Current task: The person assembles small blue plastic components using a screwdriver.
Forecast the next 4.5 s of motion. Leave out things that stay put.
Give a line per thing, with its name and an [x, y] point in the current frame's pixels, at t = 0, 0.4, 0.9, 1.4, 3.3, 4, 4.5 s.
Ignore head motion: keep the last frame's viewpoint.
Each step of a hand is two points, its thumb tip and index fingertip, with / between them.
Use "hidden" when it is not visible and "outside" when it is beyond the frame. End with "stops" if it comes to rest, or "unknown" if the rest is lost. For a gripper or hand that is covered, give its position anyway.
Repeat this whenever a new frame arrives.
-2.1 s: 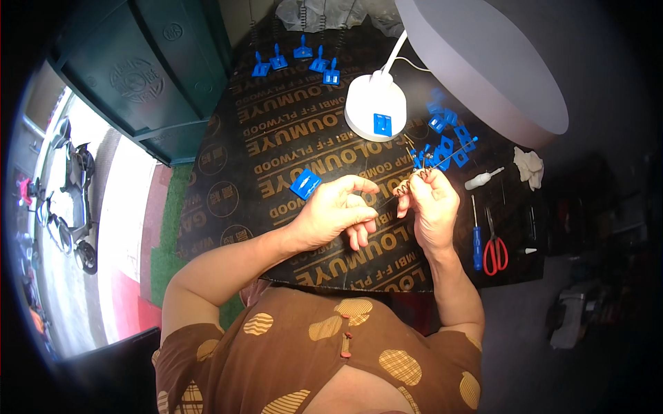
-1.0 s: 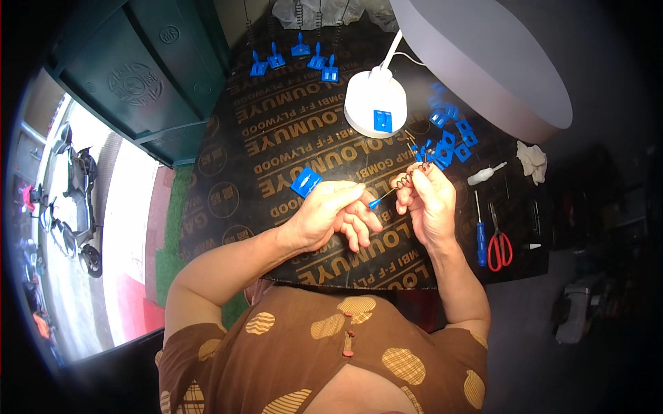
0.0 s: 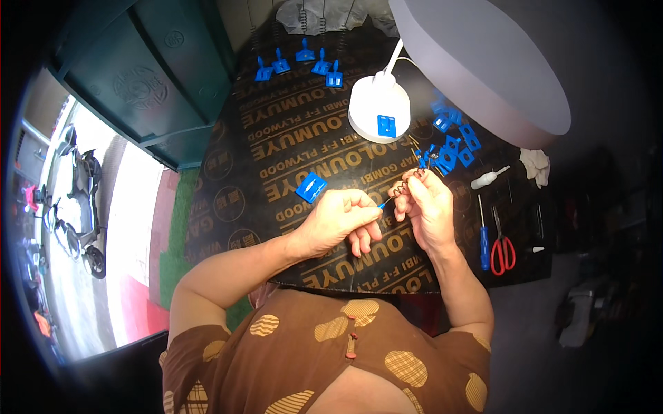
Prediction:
coiled wire antenna with blue tips: [404, 186] [413, 183] [421, 187] [420, 191] [393, 162] stops
blue plastic base plate: [312, 187] [312, 187] [315, 187] [313, 184] [341, 183] stops
left hand: [376, 207]/[376, 218] [371, 200]/[383, 222] [316, 180]/[312, 173] [311, 190]/[300, 181] [334, 191]/[331, 183] stops
right hand: [414, 177]/[406, 177] [424, 173]/[409, 173] [426, 172]/[407, 171] [423, 172]/[405, 171] [390, 163]/[388, 165] [385, 166]/[397, 157] [408, 153]/[408, 149]

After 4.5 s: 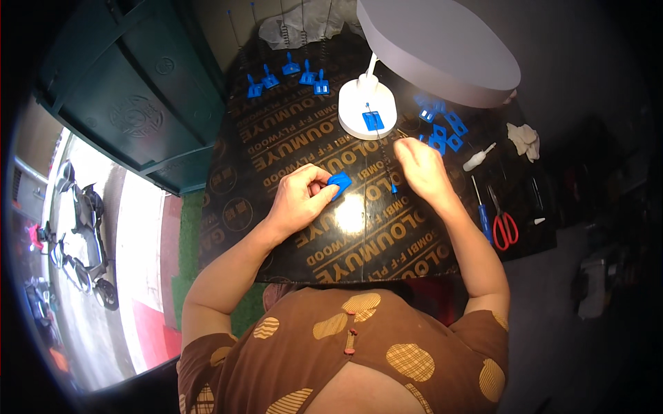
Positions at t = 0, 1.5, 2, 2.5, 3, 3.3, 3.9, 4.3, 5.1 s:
blue plastic base plate: [339, 184] [344, 190] [342, 200] [341, 200] [341, 200] [340, 200] [340, 199] [340, 199] [350, 206]
small blue plastic stem connector: hidden hidden hidden hidden hidden [447, 143] [359, 182] [364, 187] [367, 180]
left hand: [333, 190]/[330, 184] [334, 185]/[345, 189] [340, 206]/[335, 196] [340, 210]/[335, 191] [338, 210]/[335, 193] [338, 210]/[334, 194] [335, 206]/[331, 192] [336, 207]/[334, 193] [342, 211]/[344, 197]
right hand: [398, 145]/[398, 142] [439, 186]/[428, 200] [440, 181]/[439, 181] [423, 157]/[426, 155] [423, 155]/[428, 154] [445, 152]/[449, 151] [365, 169]/[362, 171] [373, 174]/[370, 178] [373, 180]/[359, 169]

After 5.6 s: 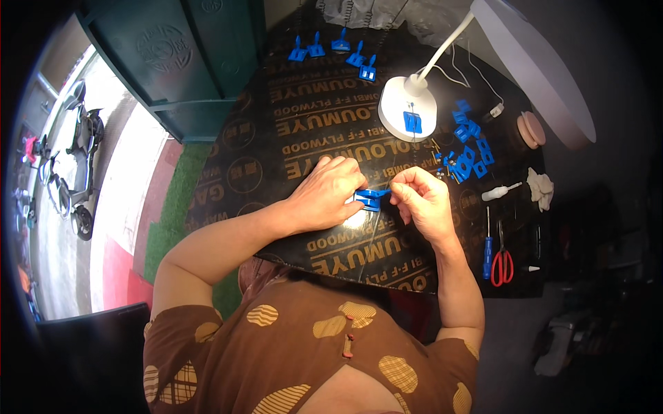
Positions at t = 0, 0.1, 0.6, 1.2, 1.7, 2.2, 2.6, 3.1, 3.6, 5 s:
blue plastic base plate: [367, 201] [367, 202] [367, 205] [367, 204] [367, 203] [366, 200] [363, 197] [345, 246] [345, 246] [378, 187]
small blue plastic stem connector: [381, 193] [382, 194] [374, 196] [367, 196] [368, 196] [375, 191] [374, 185] [354, 226] hidden [402, 173]
left hand: [356, 204]/[362, 189] [357, 205]/[363, 190] [360, 209]/[365, 192] [361, 210]/[366, 192] [361, 208]/[365, 193] [360, 206]/[360, 192] [357, 200]/[355, 192] [360, 183]/[364, 186] [347, 228]/[332, 212] [376, 190]/[380, 178]
right hand: [394, 186]/[393, 186] [394, 186]/[392, 187] [384, 196]/[386, 188] [379, 201]/[380, 195] [377, 199]/[378, 187] [378, 210]/[382, 191] [376, 209]/[379, 189] [376, 202]/[374, 186] [367, 228]/[360, 220] [414, 170]/[411, 166]

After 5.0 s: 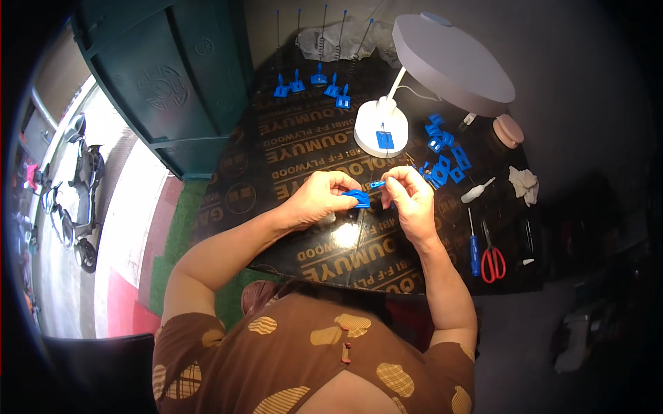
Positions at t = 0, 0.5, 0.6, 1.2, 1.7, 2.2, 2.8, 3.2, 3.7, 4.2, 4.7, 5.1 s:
small blue plastic stem connector: [377, 184] [372, 193] [373, 194] [370, 195] [369, 196] [372, 195] [367, 192] [363, 193] [365, 196] [359, 201] stops
right hand: [387, 180]/[384, 177] [377, 193]/[375, 184] [374, 198]/[371, 189] [370, 201]/[368, 191] [369, 201]/[364, 191] [366, 199]/[366, 184] [370, 195]/[368, 184] [371, 198]/[368, 189] [364, 201]/[364, 191] stops

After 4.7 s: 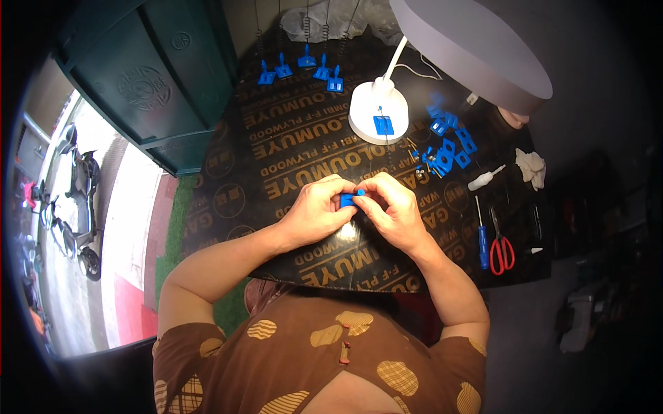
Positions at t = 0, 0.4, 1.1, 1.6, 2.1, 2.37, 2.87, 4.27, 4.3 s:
blue plastic base plate: [348, 200] [348, 199] [353, 202] [353, 202] [353, 202] [354, 200] [356, 200] [365, 208] [364, 208]
right hand: [359, 199]/[361, 190] [359, 198]/[361, 189] [361, 197]/[363, 189] [361, 196]/[364, 189] [360, 196]/[362, 189] [363, 194]/[364, 185] [364, 190]/[363, 184] [371, 187]/[367, 190] [371, 187]/[367, 190]

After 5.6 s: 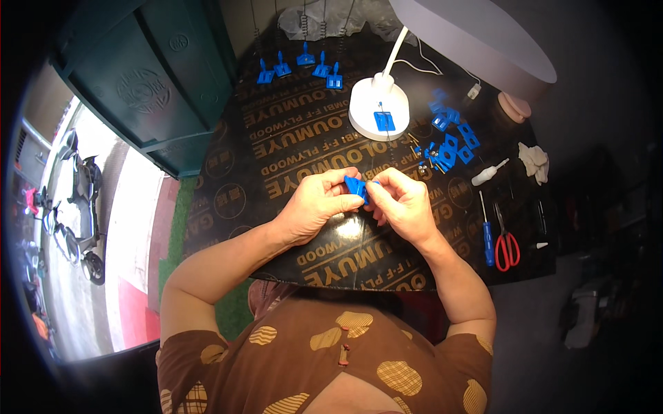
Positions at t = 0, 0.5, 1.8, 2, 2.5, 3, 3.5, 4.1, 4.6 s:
blue plastic base plate: [355, 188] [354, 196] [364, 207] [365, 209] [368, 213] [368, 212] stops
left hand: [359, 197]/[364, 176] [351, 182]/[368, 178] [362, 206]/[368, 197] [361, 207]/[366, 201] [363, 214]/[368, 213] [363, 212]/[368, 215] [363, 213]/[367, 214] [361, 210]/[366, 208] [362, 213]/[368, 203]

